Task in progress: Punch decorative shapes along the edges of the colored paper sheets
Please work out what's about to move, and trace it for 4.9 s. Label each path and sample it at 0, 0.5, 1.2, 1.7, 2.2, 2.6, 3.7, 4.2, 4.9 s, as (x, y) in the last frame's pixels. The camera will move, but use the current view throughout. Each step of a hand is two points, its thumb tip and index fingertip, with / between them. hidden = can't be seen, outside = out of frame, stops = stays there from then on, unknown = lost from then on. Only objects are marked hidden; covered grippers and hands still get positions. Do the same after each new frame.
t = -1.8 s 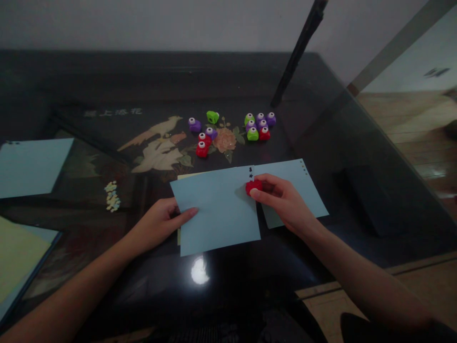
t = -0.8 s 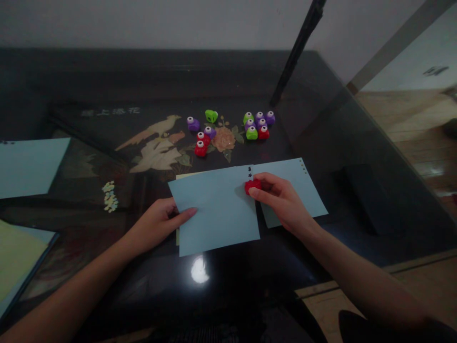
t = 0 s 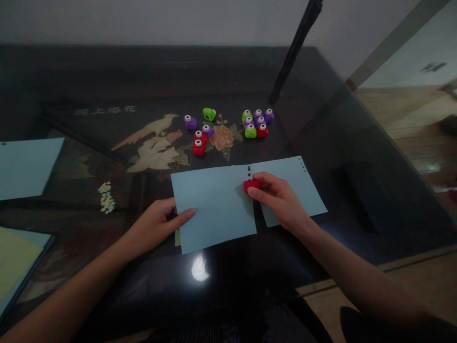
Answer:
red craft punch: (251, 186) (253, 186) (253, 186) (254, 184) (252, 187) (256, 180) (268, 172) (279, 135) (275, 128)
left hand: (194, 212)/(195, 217) (193, 210)/(195, 212) (194, 208)/(194, 212) (191, 207)/(190, 214) (193, 207)/(190, 213) (192, 206)/(187, 215) (193, 203)/(191, 209) (194, 204)/(195, 206) (195, 205)/(196, 205)
right hand: (246, 191)/(248, 183) (247, 190)/(248, 184) (248, 191)/(246, 185) (251, 189)/(248, 182) (248, 194)/(246, 181) (253, 185)/(251, 175) (271, 162)/(262, 172) (280, 131)/(278, 134) (270, 118)/(279, 117)

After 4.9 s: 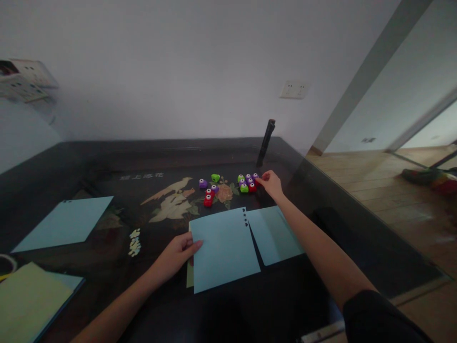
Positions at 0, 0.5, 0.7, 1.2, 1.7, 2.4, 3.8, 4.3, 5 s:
light blue paper sheet: (223, 248) (223, 246) (225, 243) (232, 245) (237, 264) (235, 275) (241, 282) stops
left hand: (207, 243)/(205, 247) (205, 241)/(205, 245) (205, 241)/(207, 241) (210, 250)/(206, 255) (233, 228)/(239, 218) (242, 236)/(243, 237) (247, 258)/(249, 262) (247, 257)/(249, 262) (247, 260)/(250, 266)
right hand: (257, 179)/(262, 178) (252, 210)/(251, 210) (253, 224)/(247, 217) (253, 225)/(252, 217) (246, 239)/(242, 231) (253, 247)/(250, 251) (256, 260)/(254, 264) (255, 260)/(253, 263) (260, 263)/(255, 265)

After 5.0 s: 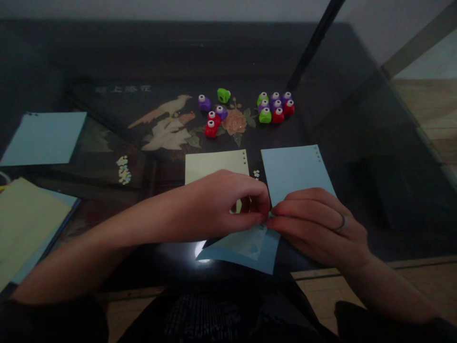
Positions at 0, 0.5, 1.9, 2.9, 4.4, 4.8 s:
light blue paper sheet: (244, 240) (243, 241) (243, 246) (256, 174) (296, 180) (296, 180)
left hand: (257, 216)/(260, 223) (261, 211)/(265, 219) (251, 171)/(255, 172) (226, 150)/(218, 155) (270, 153)/(272, 140) (274, 161)/(280, 153)
right hand: (276, 223)/(268, 226) (278, 222)/(269, 226) (276, 214)/(267, 218) (293, 163)/(296, 141) (323, 171)/(327, 164) (329, 166)/(331, 161)

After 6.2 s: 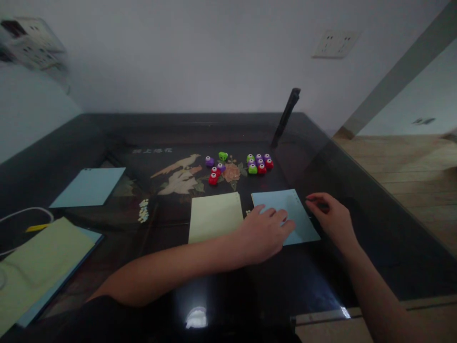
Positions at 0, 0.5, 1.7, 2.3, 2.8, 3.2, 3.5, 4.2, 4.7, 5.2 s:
pale yellow paper sheet: (216, 219) (216, 219) (212, 220) (210, 214) (210, 212) (209, 214) (208, 214) (215, 218) (219, 224) (220, 225)
purple craft punch: (221, 168) (221, 168) (221, 168) (221, 168) (221, 168) (221, 168) (223, 168) (258, 199) (253, 205) (254, 206)
left hand: (278, 232)/(283, 227) (190, 201)/(196, 194) (195, 205)/(190, 200) (197, 206)/(197, 208) (196, 203)/(191, 211) (196, 203)/(193, 212) (196, 203)/(193, 211) (199, 208)/(195, 217) (203, 213)/(196, 223) (203, 215)/(199, 224)
right hand: (309, 201)/(308, 199) (247, 193)/(243, 192) (236, 200)/(234, 196) (235, 197)/(235, 196) (238, 182)/(235, 185) (225, 171)/(217, 162) (226, 172)/(222, 167) (252, 208)/(252, 196) (254, 208)/(247, 198) (253, 207)/(250, 205)

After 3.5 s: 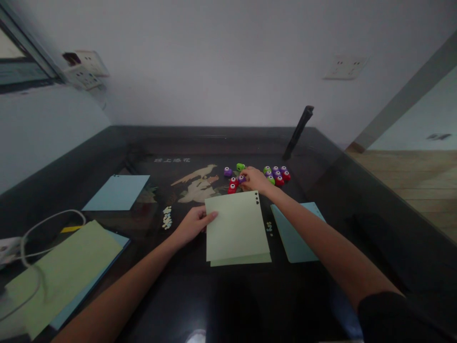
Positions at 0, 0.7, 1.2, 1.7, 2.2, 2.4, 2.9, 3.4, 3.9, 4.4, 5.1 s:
pale yellow paper sheet: (235, 224) (240, 230) (243, 238) stops
purple craft punch: (241, 179) (284, 211) (280, 216) (280, 217) (280, 218) (278, 219) (275, 221) stops
left hand: (220, 213)/(216, 221) (224, 218)/(218, 226) (227, 223)/(219, 233) (227, 225)/(222, 234) (227, 225)/(223, 233) (227, 225)/(222, 233) stops
right hand: (243, 184)/(239, 178) (278, 220)/(275, 208) (281, 220)/(271, 209) (279, 219)/(274, 217) (277, 222)/(273, 217) (274, 224)/(272, 218) (271, 228)/(271, 220) stops

